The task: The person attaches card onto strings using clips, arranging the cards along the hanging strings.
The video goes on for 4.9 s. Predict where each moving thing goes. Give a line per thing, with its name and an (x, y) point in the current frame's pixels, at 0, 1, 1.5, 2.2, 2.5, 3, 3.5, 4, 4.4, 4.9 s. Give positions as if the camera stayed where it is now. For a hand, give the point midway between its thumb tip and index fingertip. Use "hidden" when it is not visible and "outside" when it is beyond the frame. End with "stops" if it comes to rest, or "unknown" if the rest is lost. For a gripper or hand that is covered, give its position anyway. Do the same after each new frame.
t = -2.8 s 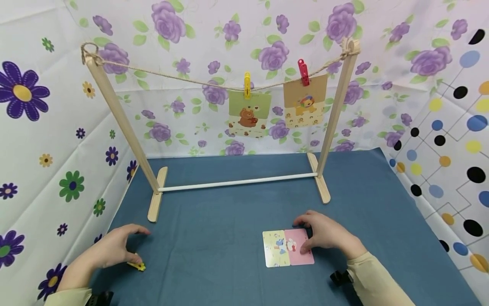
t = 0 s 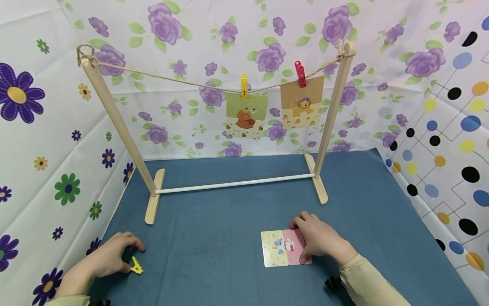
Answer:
yellow plastic clothespin: (136, 267) (138, 265) (139, 263) (143, 255) (144, 252) (147, 247) (151, 245) (152, 244) stops
pink and yellow Hello Kitty card: (286, 247) (285, 248) (285, 249) (284, 248) (285, 248) (285, 244) (280, 238) (277, 233) (273, 230) (271, 227)
left hand: (138, 257) (138, 258) (139, 255) (142, 251) (142, 248) (146, 243) (150, 243) (151, 242) stops
right hand: (290, 244) (291, 245) (291, 245) (291, 245) (290, 243) (289, 239) (287, 225) (287, 218) (285, 218) (283, 221)

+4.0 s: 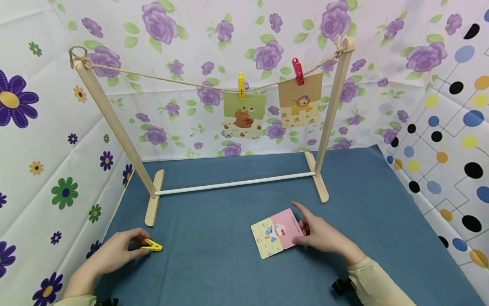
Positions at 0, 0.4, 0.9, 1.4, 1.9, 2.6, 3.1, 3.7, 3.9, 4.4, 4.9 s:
yellow plastic clothespin: (152, 246) (154, 244) (155, 243) (153, 242) (157, 239) (160, 236) (163, 231) (174, 221) (178, 218) (184, 208) (192, 202)
pink and yellow Hello Kitty card: (277, 233) (274, 230) (272, 227) (269, 229) (275, 233) (273, 231) (280, 231) (273, 229) (269, 233) (269, 227) (264, 221)
left hand: (151, 244) (154, 242) (153, 241) (152, 242) (156, 239) (158, 237) (162, 230) (170, 221) (175, 218) (180, 208) (188, 201)
right hand: (287, 218) (285, 218) (283, 221) (281, 223) (282, 218) (280, 221) (282, 215) (278, 217) (275, 222) (274, 219) (271, 214)

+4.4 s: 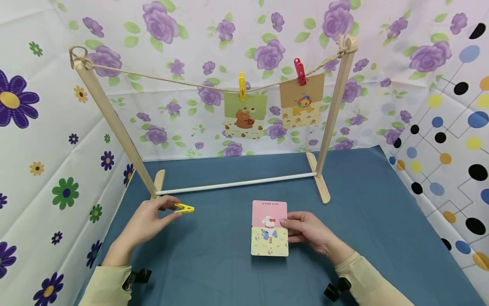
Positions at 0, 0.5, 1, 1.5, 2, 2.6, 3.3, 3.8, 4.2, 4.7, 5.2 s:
yellow plastic clothespin: (184, 208) (192, 202) (198, 193) (189, 172) (188, 152) (188, 127) (183, 99) (178, 83) (171, 76) (167, 76) (165, 80)
pink and yellow Hello Kitty card: (270, 228) (264, 222) (261, 212) (253, 201) (243, 192) (228, 172) (222, 163) (211, 150) (201, 140) (199, 130) (198, 129)
left hand: (181, 208) (188, 201) (193, 193) (183, 172) (180, 152) (180, 128) (175, 102) (167, 85) (161, 77) (156, 73) (156, 74)
right hand: (275, 220) (272, 215) (270, 205) (261, 193) (251, 184) (237, 165) (231, 157) (221, 145) (212, 135) (208, 128) (206, 126)

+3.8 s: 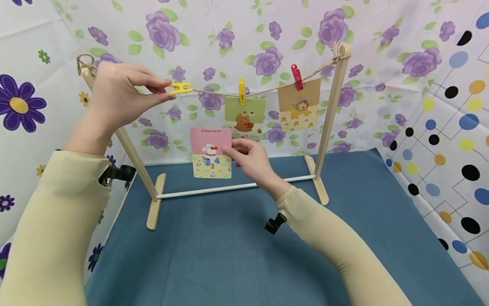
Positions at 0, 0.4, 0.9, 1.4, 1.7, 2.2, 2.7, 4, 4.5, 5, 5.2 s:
yellow plastic clothespin: (180, 88) (174, 82) (169, 82) (168, 85) (170, 88) (174, 91) (175, 93) (174, 92) (175, 92) stops
pink and yellow Hello Kitty card: (212, 153) (202, 143) (200, 133) (199, 132) (197, 131) (194, 125) (192, 125) (186, 122) stops
left hand: (170, 90) (164, 83) (159, 79) (159, 80) (162, 82) (167, 83) (168, 85) (169, 82) (170, 82) (174, 86) (176, 83)
right hand: (221, 147) (212, 138) (209, 131) (207, 129) (206, 127) (204, 123) (202, 122) (196, 121) (196, 120) (199, 119) (203, 119)

